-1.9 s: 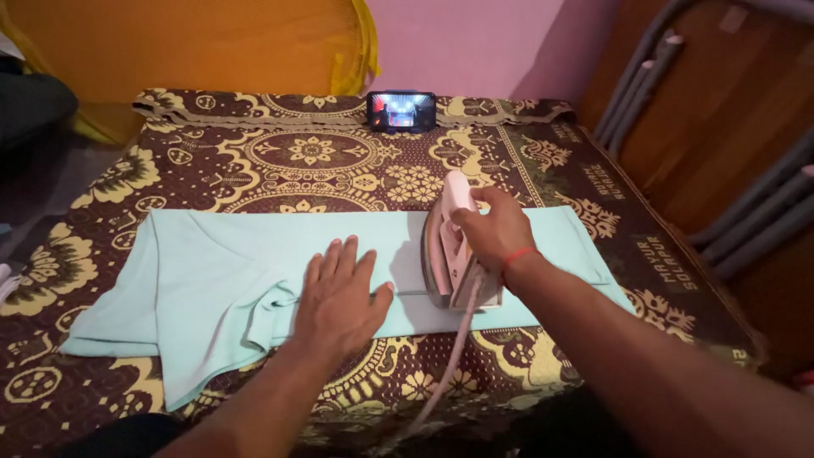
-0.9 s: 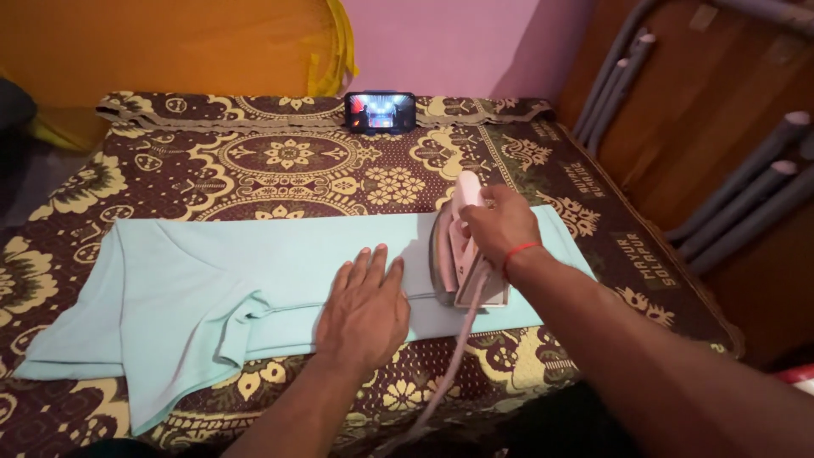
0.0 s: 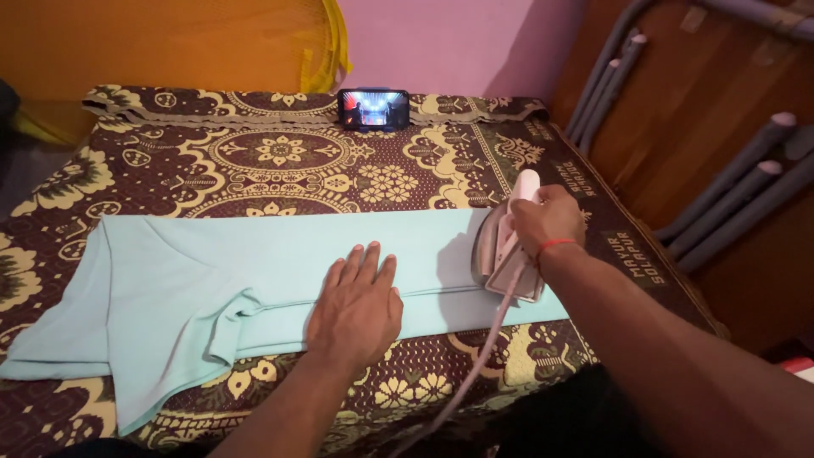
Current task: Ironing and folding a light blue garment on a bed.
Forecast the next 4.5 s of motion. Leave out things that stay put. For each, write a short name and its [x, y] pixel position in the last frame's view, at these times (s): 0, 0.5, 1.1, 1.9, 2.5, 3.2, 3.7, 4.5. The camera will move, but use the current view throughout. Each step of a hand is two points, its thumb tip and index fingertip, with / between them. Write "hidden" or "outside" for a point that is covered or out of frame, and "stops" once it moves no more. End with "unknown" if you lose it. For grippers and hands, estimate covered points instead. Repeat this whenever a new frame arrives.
pink and white clothes iron: [511, 242] [528, 241] [537, 239] [534, 243] [498, 248] [450, 253] [449, 256] [448, 261]
light blue t-shirt: [310, 279] [310, 279] [310, 279] [310, 279] [310, 279] [310, 279] [310, 279] [346, 282]
left hand: [393, 291]/[387, 255] [393, 292]/[386, 254] [393, 293]/[387, 254] [393, 292]/[385, 256] [392, 290]/[386, 255] [390, 293]/[386, 255] [385, 290]/[383, 256] [136, 336]/[95, 359]
right hand: [516, 213]/[541, 193] [536, 206]/[559, 193] [543, 207]/[564, 199] [541, 209]/[563, 198] [502, 217]/[515, 198] [449, 220]/[455, 199] [450, 229]/[449, 208] [196, 319]/[241, 306]

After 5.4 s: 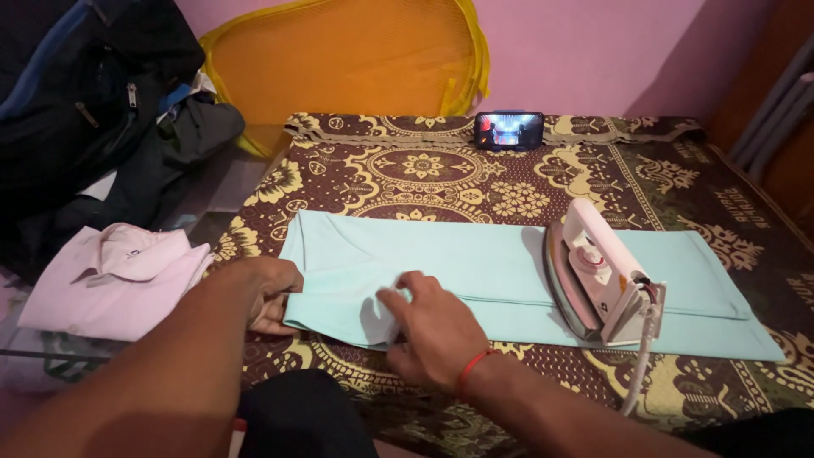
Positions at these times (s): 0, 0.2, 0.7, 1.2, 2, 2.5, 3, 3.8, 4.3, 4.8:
light blue t-shirt: [506, 284] [509, 285] [504, 279] [508, 278] [500, 277] [500, 279] [495, 279] [496, 272] [489, 272] [489, 273]
left hand: [302, 292]/[303, 299] [302, 280]/[301, 288] [324, 194]/[331, 199] [329, 235]/[321, 254] [334, 250]/[331, 261] [324, 255]/[325, 259] [339, 254]/[331, 255] [382, 280]/[369, 280] [377, 282]/[359, 279] [387, 274]/[365, 274]
right hand: [400, 346]/[385, 294] [395, 338]/[391, 323] [455, 248]/[445, 253] [436, 269]/[469, 256] [414, 293]/[437, 255] [416, 297]/[416, 289] [414, 304]/[413, 294] [424, 274]/[438, 247] [422, 297]/[416, 282] [417, 255]/[408, 252]

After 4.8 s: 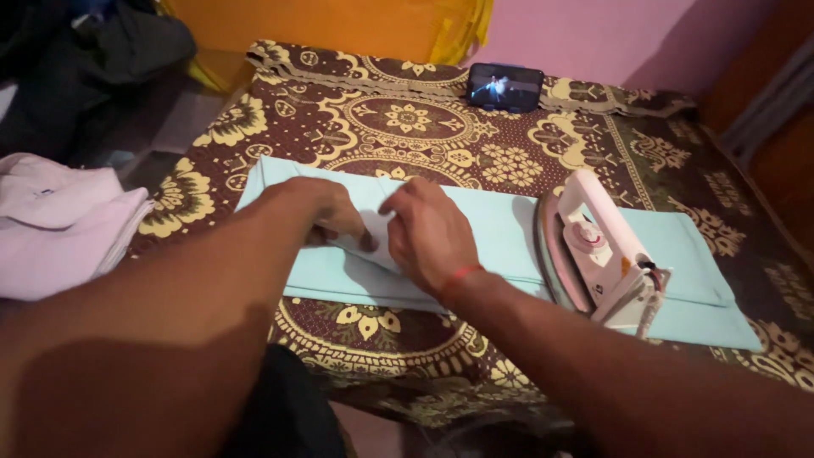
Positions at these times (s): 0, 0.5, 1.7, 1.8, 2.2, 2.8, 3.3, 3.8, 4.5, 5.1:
pink and white clothes iron: [594, 256] [594, 256] [594, 256] [594, 256] [594, 256] [594, 256] [596, 269] [578, 249] [420, 225] [440, 203]
left hand: [360, 239]/[333, 238] [281, 197]/[274, 207] [268, 209]/[262, 216] [272, 195]/[251, 188] [342, 195]/[310, 170] [351, 184]/[332, 170] [414, 255]/[371, 216] [384, 246]/[347, 215] [374, 251]/[339, 219] [396, 266]/[381, 242]
right hand: [398, 222]/[387, 217] [362, 244]/[375, 208] [408, 219]/[418, 211] [407, 220]/[419, 195] [371, 235]/[386, 198] [451, 189]/[454, 175] [597, 224]/[633, 210] [571, 208]/[578, 218] [417, 199]/[427, 195] [435, 167]/[440, 157]

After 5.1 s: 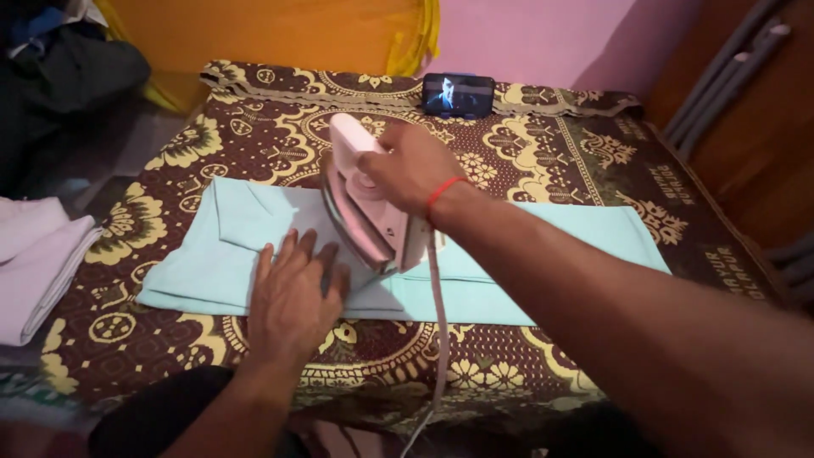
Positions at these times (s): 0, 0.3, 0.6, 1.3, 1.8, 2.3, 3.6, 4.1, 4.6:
pink and white clothes iron: [370, 201] [351, 223] [354, 225] [353, 229] [355, 227] [320, 239] [331, 228] [285, 231] [275, 222]
left hand: [342, 267]/[329, 245] [341, 277]/[304, 225] [324, 275]/[301, 233] [314, 266]/[286, 231] [238, 173]/[225, 196] [225, 228]/[221, 242] [238, 223]/[233, 229] [232, 223]/[235, 228] [232, 227]/[228, 232]
right hand: [365, 167]/[375, 157] [346, 195]/[359, 185] [349, 200]/[361, 189] [347, 201]/[354, 195] [340, 173]/[346, 190] [309, 196]/[324, 216] [325, 181]/[328, 205] [271, 180]/[276, 209] [256, 176]/[263, 208]

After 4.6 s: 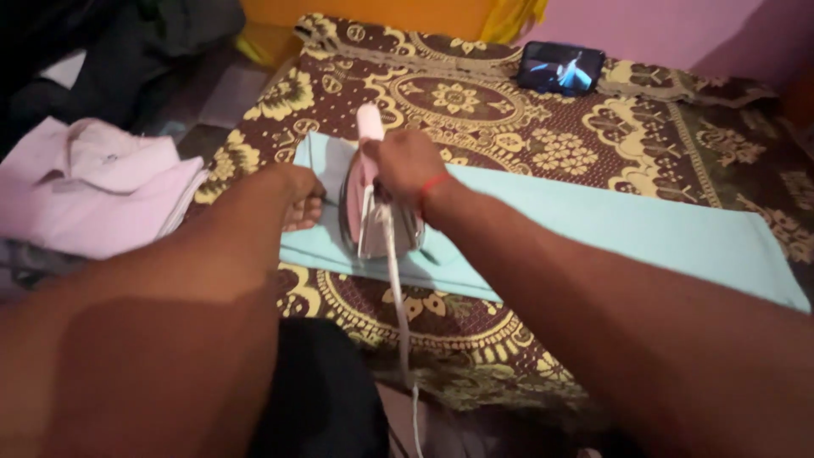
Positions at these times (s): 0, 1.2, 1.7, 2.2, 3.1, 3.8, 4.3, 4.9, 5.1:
pink and white clothes iron: [378, 192] [350, 187] [341, 176] [340, 181] [391, 197] [374, 182] [357, 177] [348, 179] [348, 174]
light blue t-shirt: [521, 242] [510, 239] [505, 233] [502, 233] [522, 243] [523, 240] [515, 236] stops
left hand: [321, 191]/[318, 195] [298, 174]/[305, 194] [282, 161]/[296, 188] [277, 144]/[275, 168] [324, 195]/[314, 203] [322, 191]/[320, 198] [310, 193]/[313, 199] [307, 185]/[309, 201] [303, 182]/[307, 202]
right hand: [363, 143]/[365, 175] [338, 137]/[329, 151] [325, 130]/[322, 152] [329, 143]/[325, 147] [382, 148]/[383, 169] [361, 135]/[359, 167] [342, 131]/[339, 157] [332, 133]/[333, 158] [330, 132]/[335, 157]

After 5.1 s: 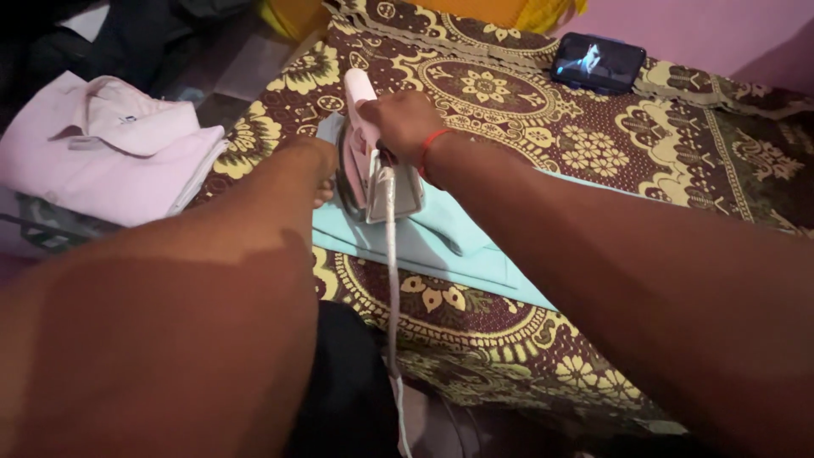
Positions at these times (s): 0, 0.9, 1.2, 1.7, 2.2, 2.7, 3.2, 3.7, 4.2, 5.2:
pink and white clothes iron: [375, 154] [371, 153] [394, 155] [369, 147] [400, 171] [400, 180] [416, 186] [406, 168] [406, 174] [393, 177]
left hand: [325, 159]/[327, 179] [330, 163]/[329, 182] [324, 160]/[327, 177] [324, 157]/[327, 179] [336, 168]/[327, 181] [338, 174]/[331, 186] stops
right hand: [362, 108]/[364, 135] [359, 102]/[352, 121] [392, 106]/[384, 123] [355, 99]/[351, 112] [389, 126]/[386, 152] [388, 133]/[387, 167] [410, 134]/[406, 160] [395, 122]/[388, 143] [393, 130]/[397, 151] [382, 124]/[384, 156]

